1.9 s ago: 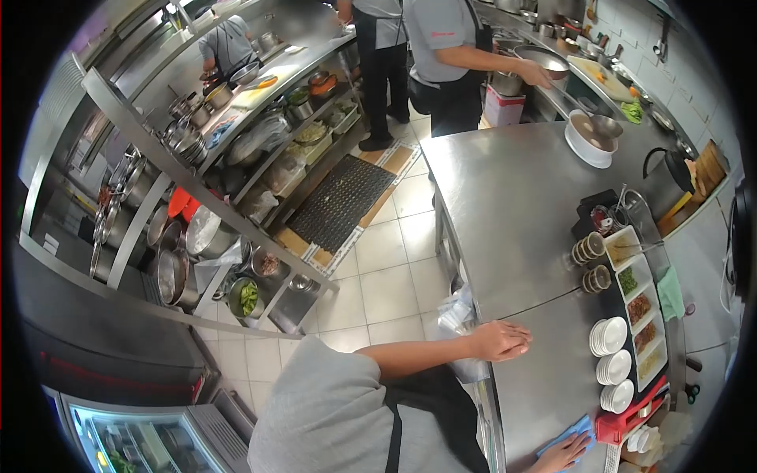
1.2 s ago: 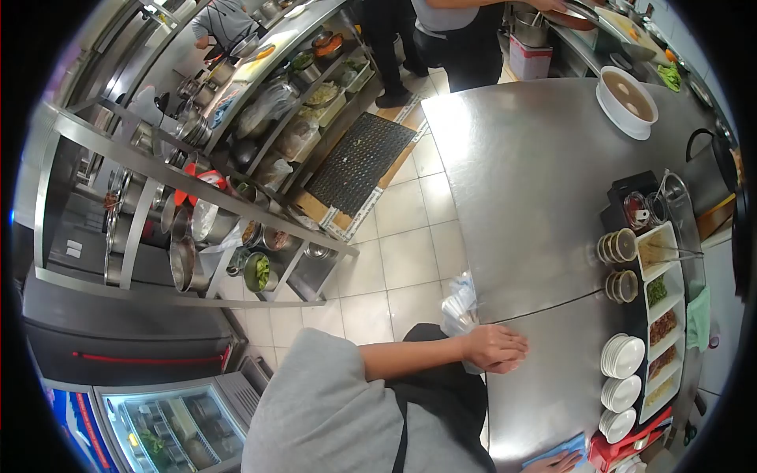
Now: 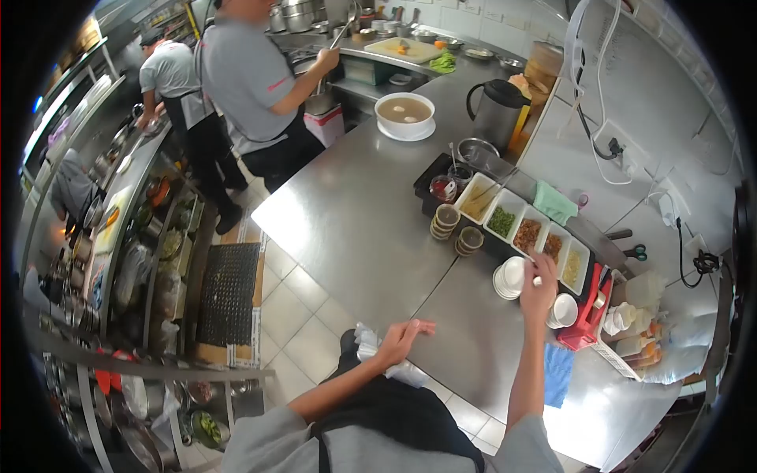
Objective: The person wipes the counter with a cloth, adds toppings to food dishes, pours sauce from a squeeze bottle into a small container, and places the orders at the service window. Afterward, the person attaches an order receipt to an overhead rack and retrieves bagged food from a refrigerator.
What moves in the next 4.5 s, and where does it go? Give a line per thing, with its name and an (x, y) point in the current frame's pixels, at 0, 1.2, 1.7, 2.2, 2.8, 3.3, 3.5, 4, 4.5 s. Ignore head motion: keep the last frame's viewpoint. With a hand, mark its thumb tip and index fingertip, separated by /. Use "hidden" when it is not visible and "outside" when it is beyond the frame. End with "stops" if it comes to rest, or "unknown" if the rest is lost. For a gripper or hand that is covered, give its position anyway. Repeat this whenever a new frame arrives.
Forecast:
left hand: (419, 323)/(431, 331) (410, 329)/(417, 339) (409, 329)/(415, 338) (408, 326)/(414, 337) (403, 311)/(411, 327) (378, 185)/(385, 193) (380, 144)/(383, 147) (390, 135)/(384, 134) (383, 144)/(377, 141)
right hand: (530, 262)/(532, 253) (528, 236)/(527, 232) (532, 234)/(530, 232) (533, 227)/(534, 225) (538, 222)/(537, 220) (465, 128)/(463, 127) (420, 100)/(420, 99) (411, 87)/(407, 87) (425, 81)/(426, 79)

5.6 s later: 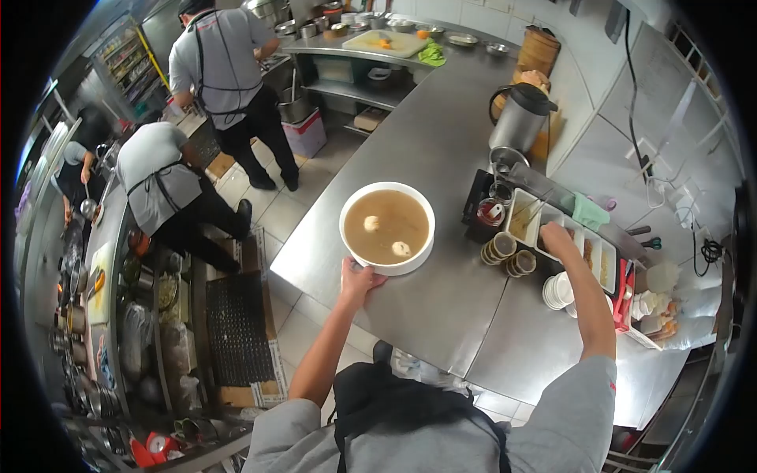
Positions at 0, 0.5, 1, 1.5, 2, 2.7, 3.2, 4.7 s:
blue cleaning cloth: (597, 364) (597, 364) (597, 364) (597, 364) (593, 358) (449, 280) (378, 208) (493, 322)
white bowl of soup on a saucer: (387, 227) (385, 244) (381, 243) (391, 244) (393, 252) (379, 256) (364, 257) (406, 260)
left hand: (373, 264)/(361, 257) (371, 281)/(361, 275) (368, 284)/(360, 278) (369, 285)/(360, 272) (370, 288)/(359, 278) (363, 294)/(355, 279) (359, 295)/(346, 273) (360, 247)/(368, 252)
right hand: (545, 237)/(546, 238) (529, 203)/(526, 201) (393, 218)/(388, 214) (383, 254)/(378, 244) (589, 364)/(594, 354) (454, 275)/(454, 267) (381, 206)/(379, 212) (451, 252)/(437, 264)

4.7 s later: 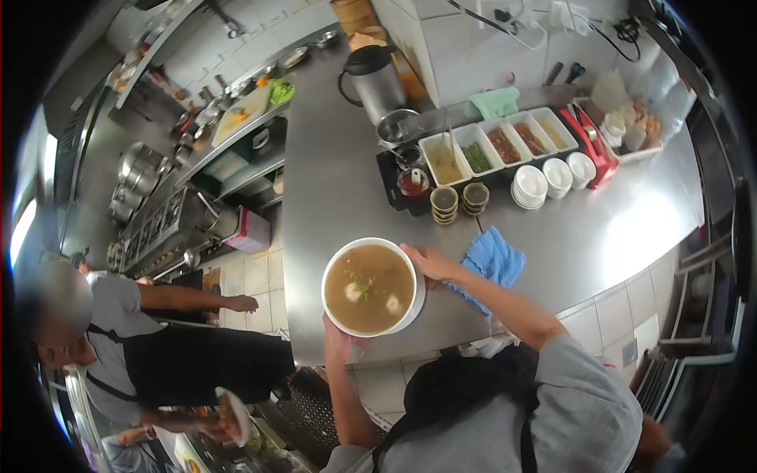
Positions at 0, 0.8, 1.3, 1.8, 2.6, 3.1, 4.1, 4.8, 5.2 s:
blue cleaning cloth: (492, 265) (492, 265) (492, 265) (492, 265) (485, 271) (464, 279) (504, 255) (517, 234) (532, 244)
white bowl of soup on a saucer: (370, 287) (579, 254) (644, 226) (652, 207) stops
square white dish of fried food: (232, 417) (232, 417) (232, 417) (232, 417) (324, 306) (404, 298) (556, 301) (553, 283) (545, 260)
left hand: (333, 303)/(347, 298) (537, 257)/(539, 260) (619, 216)/(619, 228) (637, 198)/(634, 213) (323, 338)/(327, 333) (396, 336)/(397, 327) (496, 335)/(494, 313) (496, 319)/(495, 295) (497, 300)/(494, 283)
right hand: (404, 246)/(407, 260) (616, 226)/(598, 243) (670, 213)/(654, 230) (666, 208)/(659, 203) (491, 294)/(473, 280) (470, 263)/(458, 264) (516, 261)/(509, 260) (532, 220)/(520, 224) (541, 254)/(525, 258)

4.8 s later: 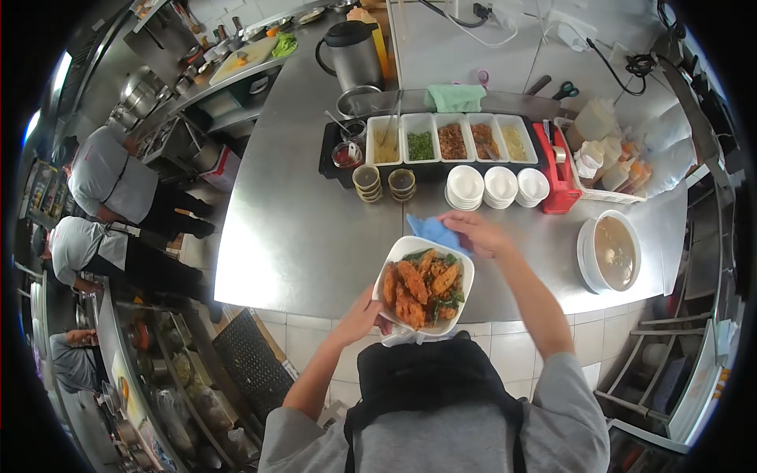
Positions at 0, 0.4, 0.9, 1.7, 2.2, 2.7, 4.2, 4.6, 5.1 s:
blue cleaning cloth: (435, 232) (449, 246) (466, 264) (456, 256) stops
square white dish of fried food: (423, 287) (426, 264) (417, 266) (383, 270) (346, 253) stops
small white sauce cup: (465, 183) (465, 183) (465, 183) (465, 183) (465, 183) (465, 183) (465, 184) (544, 245) (657, 283)
left hand: (378, 305)/(389, 283) (386, 288)/(392, 271) (379, 288)/(385, 274) (350, 292)/(355, 278) (327, 282)/(327, 272) (316, 327)/(286, 318) (452, 181)/(449, 173) (525, 239)/(522, 228) (617, 184)/(613, 166)
right hand: (445, 221)/(435, 221) (451, 258)/(430, 257) (459, 235)/(454, 228) (467, 234)/(464, 229) (468, 170)/(468, 167) (420, 149)/(419, 146) (472, 180)/(472, 181) (562, 246)/(562, 239) (665, 287)/(664, 286)

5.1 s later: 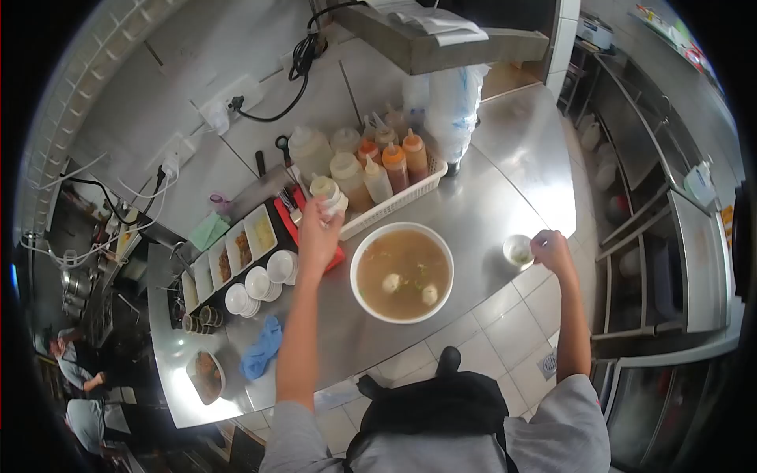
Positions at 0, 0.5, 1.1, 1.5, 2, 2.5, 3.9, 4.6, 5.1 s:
small white sauce cup: (518, 250) (513, 174) (513, 174) (538, 165) hidden hidden (512, 142) (503, 138) (502, 139)
large squeeze bottle of amber sauce: (350, 180) (355, 182) (341, 152) (492, 175) (581, 147) (559, 159) (543, 115) (534, 111) (537, 124)
left hand: (338, 213)/(324, 199) (366, 169)/(343, 154) (349, 148)/(316, 120) (504, 174)/(478, 131) (602, 145)/(583, 115) (570, 155)/(550, 135) (524, 153)/(508, 118) (515, 149)/(495, 116) (509, 153)/(491, 119)
right hand: (535, 246)/(533, 246) (528, 172)/(526, 169) (514, 170)/(513, 165) (516, 214)/(507, 162) (575, 173)/(571, 147) (566, 183)/(560, 154) (545, 114)/(537, 107) (537, 111)/(530, 106) (548, 126)/(538, 114)

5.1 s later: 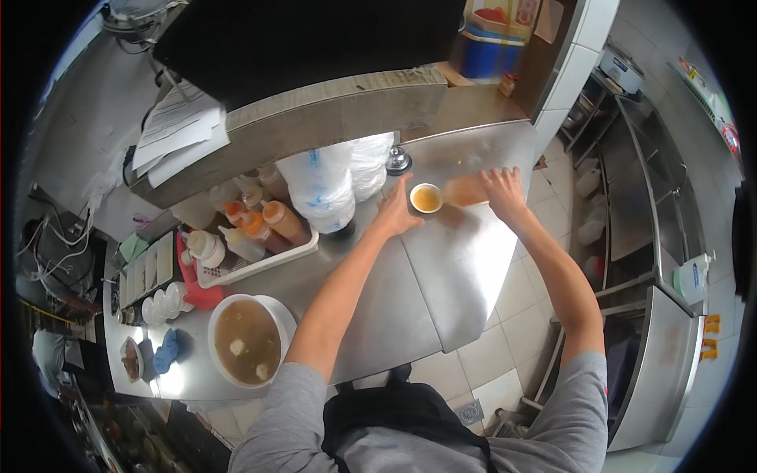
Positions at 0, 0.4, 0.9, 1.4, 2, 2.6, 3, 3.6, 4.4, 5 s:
blue cleaning cloth: (167, 351) (167, 351) (167, 351) (167, 351) (167, 351) (168, 352) (173, 358) (157, 373) (167, 364) (180, 351)
square white dish of fried food: (131, 359) (131, 359) (131, 359) (131, 359) (131, 359) (131, 359) (132, 361) (135, 374) (157, 390) (150, 391)
large squeeze bottle of amber sauce: (475, 189) (481, 195) (476, 202) (388, 244) (160, 253) hidden hidden (182, 262) stops
left hand: (421, 224)/(409, 174) (415, 231)/(404, 177) (410, 241)/(407, 185) (390, 289)/(327, 198) (153, 301)/(102, 276) (167, 360)/(165, 359) (130, 384)/(135, 382) (130, 393)/(133, 389) (140, 403)/(142, 393) (137, 407)/(137, 395)
right hand: (495, 193)/(485, 175) (499, 199)/(490, 184) (492, 212)/(492, 194) (397, 279)/(390, 227) (172, 260)/(152, 224) (166, 258)/(160, 233) (172, 374)/(163, 367) (155, 381)/(157, 377) (145, 361)/(145, 354) (180, 345)/(177, 338)

